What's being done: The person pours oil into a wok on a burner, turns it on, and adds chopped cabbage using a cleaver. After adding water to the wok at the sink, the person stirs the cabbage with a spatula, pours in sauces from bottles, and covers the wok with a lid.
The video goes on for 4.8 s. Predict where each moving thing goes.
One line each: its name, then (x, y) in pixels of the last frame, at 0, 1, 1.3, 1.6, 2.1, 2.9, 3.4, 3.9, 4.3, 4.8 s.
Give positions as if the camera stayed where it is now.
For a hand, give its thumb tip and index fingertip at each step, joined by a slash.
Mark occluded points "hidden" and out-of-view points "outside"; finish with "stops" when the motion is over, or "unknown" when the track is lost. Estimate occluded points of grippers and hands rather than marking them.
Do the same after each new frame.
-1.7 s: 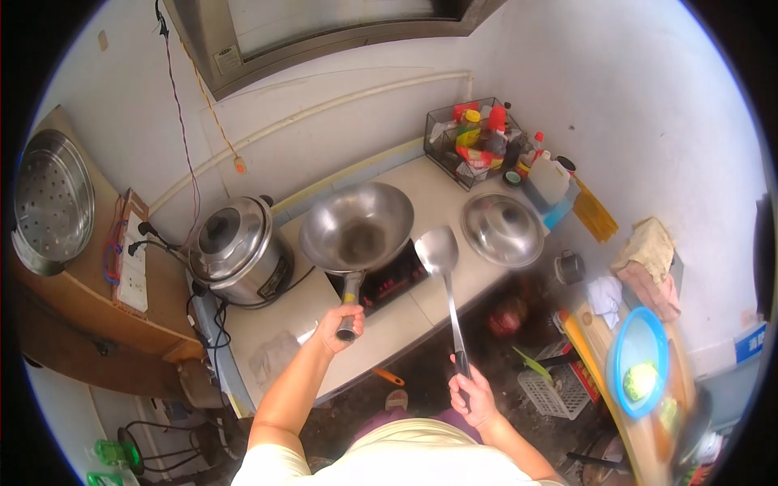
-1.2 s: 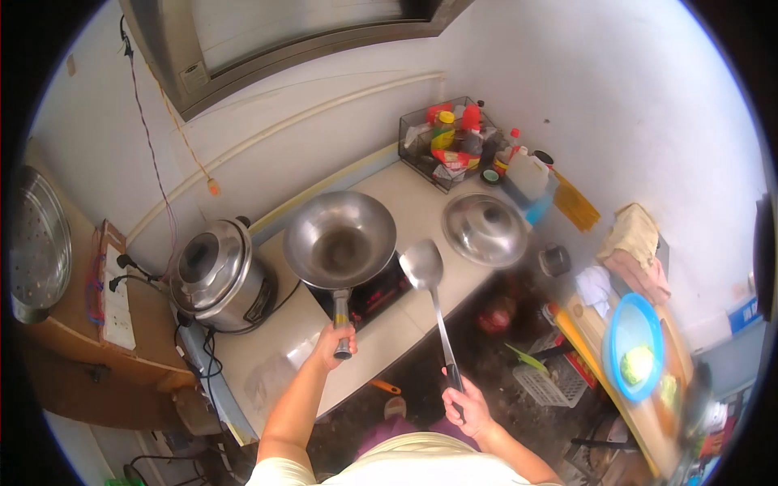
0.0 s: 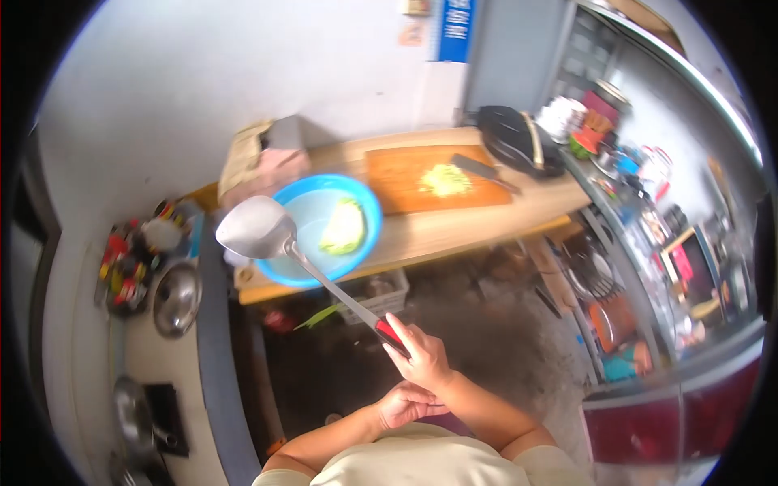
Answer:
metal spatula with red and black handle: (322, 279) (493, 169) stops
cleaver with wooden handle: (480, 170) (480, 170) (480, 170) (480, 170) (462, 162) (441, 172) (465, 169) (499, 191) (460, 189) (445, 182)
left hand: (434, 397)/(449, 383) (508, 211)/(507, 206) (503, 195)/(501, 192) (493, 196)/(489, 195) (470, 201)/(434, 176) (460, 194)/(426, 173) (459, 196)/(426, 172) (456, 196)/(427, 165) (459, 189)/(446, 161) (446, 177)/(439, 165)
right hand: (389, 346)/(390, 313) (512, 196)/(517, 178) (516, 188)/(517, 173) (508, 182)/(507, 170) (488, 175)/(485, 166) (472, 178)/(466, 167) (489, 184)/(486, 174) (517, 208)/(512, 209) (473, 207)/(471, 210) (453, 199)/(450, 200)

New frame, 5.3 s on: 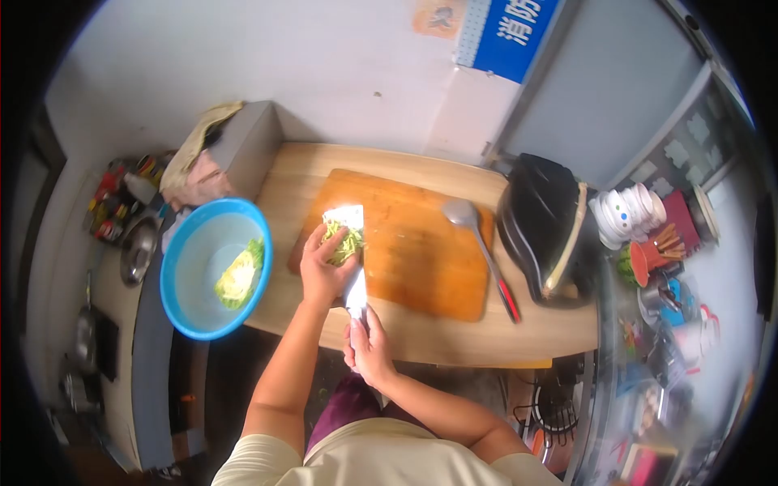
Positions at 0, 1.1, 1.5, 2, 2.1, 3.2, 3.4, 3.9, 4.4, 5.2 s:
cleaver with wooden handle: (351, 267) (106, 403) (81, 348) (81, 328) (81, 329) (116, 309) (192, 311) (400, 296) (374, 266) (436, 282)
chopped cabbage: (343, 241) (109, 388) (86, 341) (89, 345) stops
left hand: (352, 254)/(343, 229) (102, 394)/(93, 390) (79, 342)/(74, 341) (78, 337)/(76, 336) (76, 338)/(75, 337) (95, 349)/(87, 340) (154, 366)/(148, 360) (356, 349)/(364, 326) (368, 287)/(349, 254) (357, 258)/(355, 234)
right hand: (354, 321)/(351, 307) (116, 422)/(117, 424) (83, 358)/(85, 361) (81, 334)/(82, 337) (81, 335)/(82, 338) (115, 361)/(117, 343) (179, 370)/(178, 359) (380, 345)/(393, 326) (393, 315)/(396, 292) (452, 332)/(450, 317)

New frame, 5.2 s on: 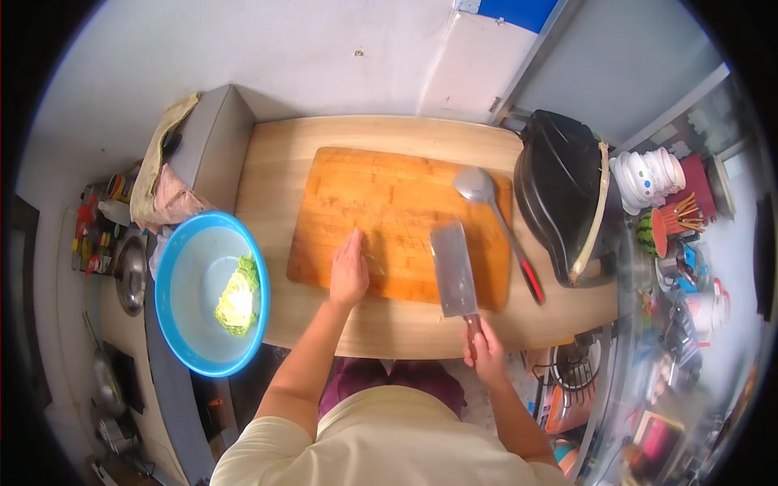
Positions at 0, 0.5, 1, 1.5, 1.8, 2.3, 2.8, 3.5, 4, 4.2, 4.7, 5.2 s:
metal spatula with red and black handle: (503, 226) (503, 226) (503, 226) (498, 224) (468, 229) (244, 351) (153, 429) (111, 382) (92, 315) (92, 298) (94, 348) (98, 364)
cleaver with wooden handle: (456, 276) (378, 271) (412, 261) (419, 258) (419, 258) (419, 258) (419, 258) hidden hidden hidden hidden hidden
left hand: (363, 258)/(357, 232) (355, 264)/(344, 240) (357, 262)/(357, 249) (369, 277)/(368, 269) (359, 296)/(359, 284) (180, 413)/(176, 394) (144, 469)/(140, 461) (95, 413)/(100, 402) (86, 332)/(89, 334) (94, 321)/(93, 324) (114, 369)/(112, 369) (122, 399)/(126, 400)
right hand: (479, 333)/(475, 314) (405, 324)/(394, 311) (451, 297)/(440, 291) (517, 281)/(528, 266) (478, 310)/(485, 290) (286, 435)/(275, 413) (183, 468)/(173, 455) (116, 385)/(116, 382) (96, 341)/(94, 332) (96, 332)/(92, 322) (91, 345)/(84, 342) (82, 363)/(84, 364)

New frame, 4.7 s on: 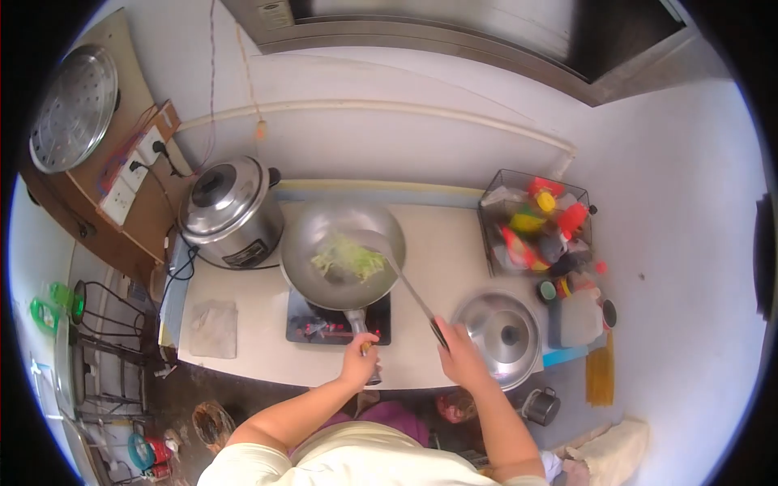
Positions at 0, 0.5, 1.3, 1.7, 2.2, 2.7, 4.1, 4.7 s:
steel wok: (343, 253) (340, 263) (327, 269) (329, 270) (331, 270) stops
metal spatula with red and black handle: (407, 286) (371, 320) (329, 300) (324, 319) (338, 293) (339, 297) (335, 326) (342, 319)
left hand: (378, 347)/(376, 338) (326, 368)/(317, 346) (316, 367)/(316, 346) stops
right hand: (443, 348)/(442, 316) (421, 355)/(410, 341) (348, 324)/(353, 317) (348, 342)/(350, 332) (364, 319)/(366, 309) (357, 297)/(360, 292) (369, 348)/(375, 342) (377, 342)/(381, 336)

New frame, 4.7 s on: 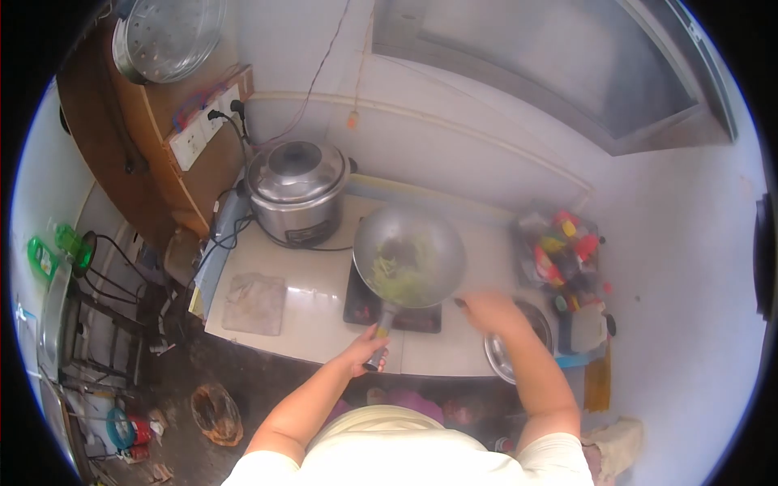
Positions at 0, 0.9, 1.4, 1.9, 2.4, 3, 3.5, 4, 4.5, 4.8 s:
steel wok: (408, 255) (411, 255) (412, 255) (414, 255) (391, 276) (181, 441) hidden hidden hidden hidden
metal spatula with red and black handle: (438, 292) (421, 273) (423, 275) (437, 292) (416, 308) (246, 401) outside hidden hidden hidden
left hand: (389, 341)/(383, 324) (387, 340)/(379, 322) (392, 333)/(382, 325) (384, 332)/(374, 328) (364, 366)/(359, 363) outside unknown
right hand: (469, 311)/(470, 307) (436, 287)/(437, 276) (457, 290)/(455, 283) (483, 316)/(479, 308) (466, 331)/(460, 315) (259, 482)/(238, 469) unknown

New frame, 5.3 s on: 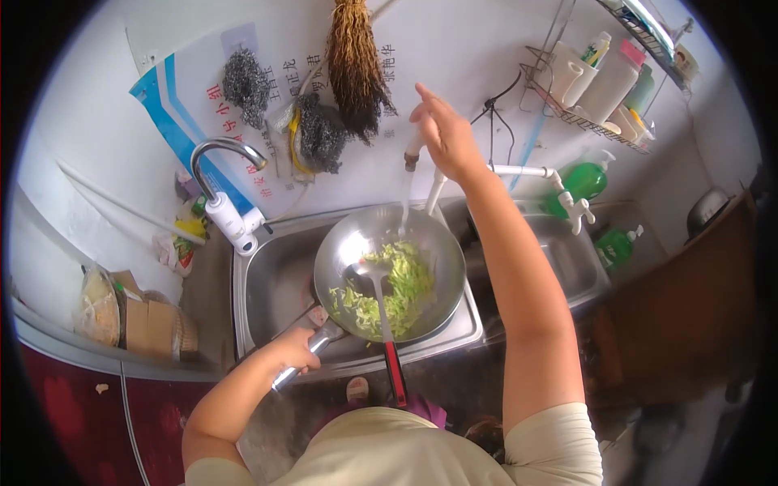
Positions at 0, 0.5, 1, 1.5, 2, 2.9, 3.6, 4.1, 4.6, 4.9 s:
left hand: (319, 366)/(316, 354) (316, 368)/(313, 357) (318, 371)/(313, 360) (317, 368)/(314, 360) (317, 369)/(313, 360) (329, 361)/(325, 346) stops
right hand: (426, 115)/(420, 119) (426, 113)/(413, 89) (426, 113)/(413, 89) (425, 114)/(416, 116) (425, 115)/(415, 116) (429, 116)/(417, 117) (429, 114)/(417, 93) (429, 116)/(414, 116) (441, 111)/(412, 107) (440, 112)/(412, 107)

